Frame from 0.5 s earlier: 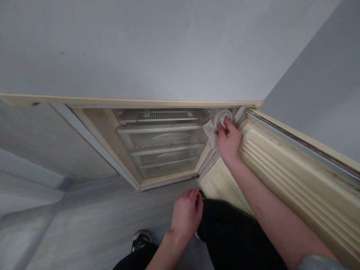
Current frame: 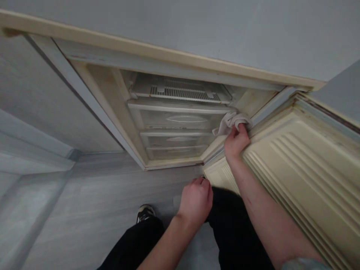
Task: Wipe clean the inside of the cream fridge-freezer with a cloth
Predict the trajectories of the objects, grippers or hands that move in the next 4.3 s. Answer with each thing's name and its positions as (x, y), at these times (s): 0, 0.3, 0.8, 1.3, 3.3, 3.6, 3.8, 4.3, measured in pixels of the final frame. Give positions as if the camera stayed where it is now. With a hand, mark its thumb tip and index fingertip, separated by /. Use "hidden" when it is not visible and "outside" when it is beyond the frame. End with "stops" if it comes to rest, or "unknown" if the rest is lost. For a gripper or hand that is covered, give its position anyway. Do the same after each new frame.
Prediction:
white cloth: (232, 123) (210, 147) (200, 159) (152, 163) (131, 206) (166, 230) outside hidden
cream ribbed freezer door: (290, 180) (290, 180) (290, 180) (290, 180) (290, 180) (290, 180) (290, 180) (263, 184)
left hand: (207, 186)/(210, 190) (199, 188)/(203, 193) (208, 195)/(206, 200) (198, 180)/(196, 186) (202, 176)/(203, 174) (194, 172)/(198, 171) (199, 185)/(201, 183) (215, 266)/(216, 265)
right hand: (233, 131)/(231, 125) (213, 151)/(211, 148) (198, 160)/(197, 161) (151, 165)/(149, 167) (140, 194)/(139, 196) unknown

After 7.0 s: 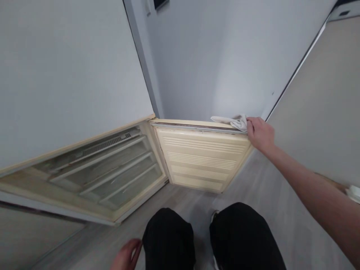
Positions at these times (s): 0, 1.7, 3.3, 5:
white cloth: (236, 122) (183, 119) (232, 183) (167, 140)
cream ribbed freezer door: (200, 157) (202, 156) hidden (206, 152)
right hand: (249, 123)/(245, 120) (170, 128)/(168, 128) (239, 178)/(234, 179) (170, 135)/(165, 133)

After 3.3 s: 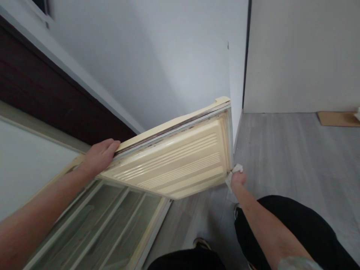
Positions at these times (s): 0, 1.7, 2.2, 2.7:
white cloth: (234, 174) (125, 175) (136, 172) (145, 169)
cream ribbed freezer door: hidden (187, 156) (180, 168) (178, 168)
right hand: (239, 165)/(235, 168) (125, 168)/(118, 167) unknown

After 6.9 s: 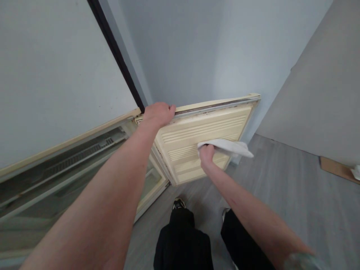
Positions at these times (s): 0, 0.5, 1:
white cloth: hidden (223, 146) (172, 167)

